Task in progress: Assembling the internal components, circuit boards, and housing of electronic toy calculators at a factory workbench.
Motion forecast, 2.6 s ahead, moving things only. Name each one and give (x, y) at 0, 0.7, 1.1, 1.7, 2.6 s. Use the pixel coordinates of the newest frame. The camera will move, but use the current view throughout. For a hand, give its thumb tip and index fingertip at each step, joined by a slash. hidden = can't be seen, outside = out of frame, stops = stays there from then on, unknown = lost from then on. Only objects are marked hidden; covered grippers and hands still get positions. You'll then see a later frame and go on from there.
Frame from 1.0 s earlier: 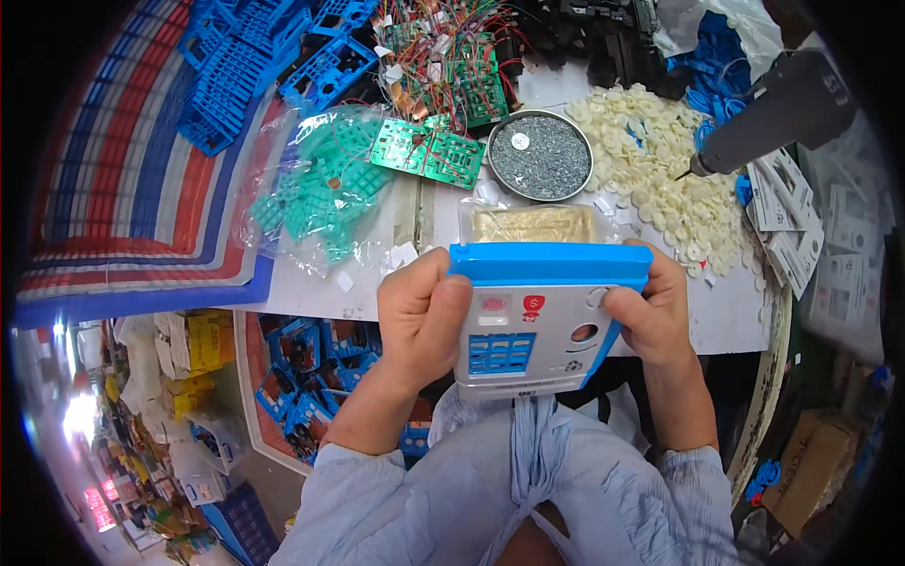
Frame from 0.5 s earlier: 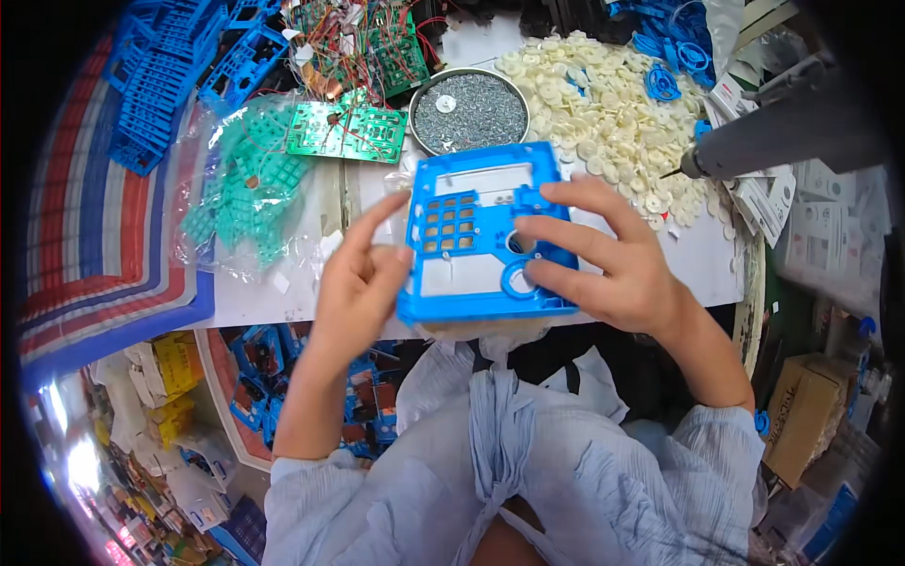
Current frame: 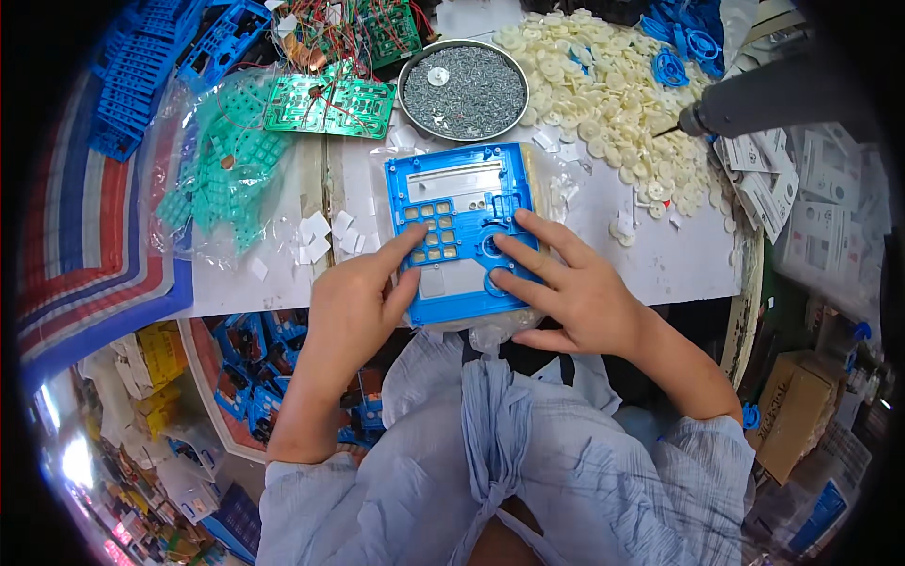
small round white button: (438, 76) (438, 76) (440, 69) (463, 134) (496, 245)
left hand: (409, 279)/(416, 229) (462, 297)/(481, 256) (464, 282)/(477, 243) (491, 202)/(481, 223) (453, 272)/(466, 251)
right hand: (526, 333)/(507, 279) (474, 93)/(472, 76) (447, 83)/(446, 69) (508, 225)/(497, 207) (514, 243)/(531, 244)

